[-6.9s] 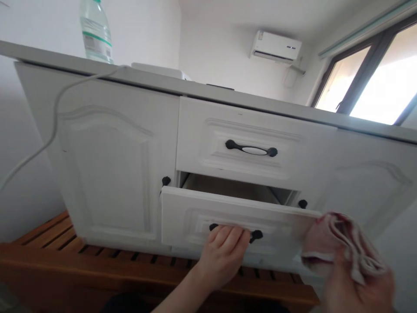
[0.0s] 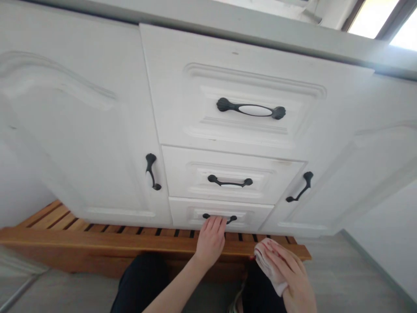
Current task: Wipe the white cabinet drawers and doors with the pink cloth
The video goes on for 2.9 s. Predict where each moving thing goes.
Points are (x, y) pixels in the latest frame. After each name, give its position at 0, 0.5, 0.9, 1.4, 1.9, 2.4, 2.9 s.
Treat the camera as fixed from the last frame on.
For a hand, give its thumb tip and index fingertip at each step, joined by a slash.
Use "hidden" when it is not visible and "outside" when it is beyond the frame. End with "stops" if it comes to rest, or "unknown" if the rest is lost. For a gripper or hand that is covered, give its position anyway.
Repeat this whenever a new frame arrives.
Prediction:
pink patterned cloth: (271, 263) (268, 282) (241, 259) (212, 236) (202, 226) (193, 217) (185, 210)
white drawer with black handle: (220, 216) (222, 219) (220, 242) (223, 263) (219, 276) (218, 271) (221, 271)
left hand: (220, 233)/(226, 219) (224, 239)/(228, 231) (231, 291)/(232, 277) outside outside outside outside
right hand: (277, 267)/(265, 248) (268, 292)/(262, 270) unknown

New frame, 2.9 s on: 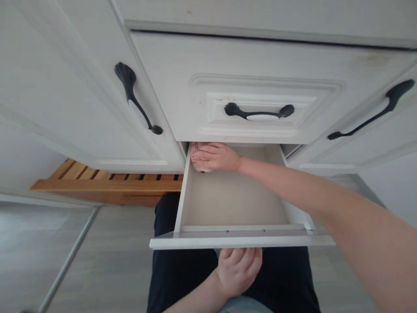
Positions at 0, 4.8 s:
pink patterned cloth: (199, 156) (238, 160)
right hand: (199, 161)/(196, 165) (240, 162)/(239, 162)

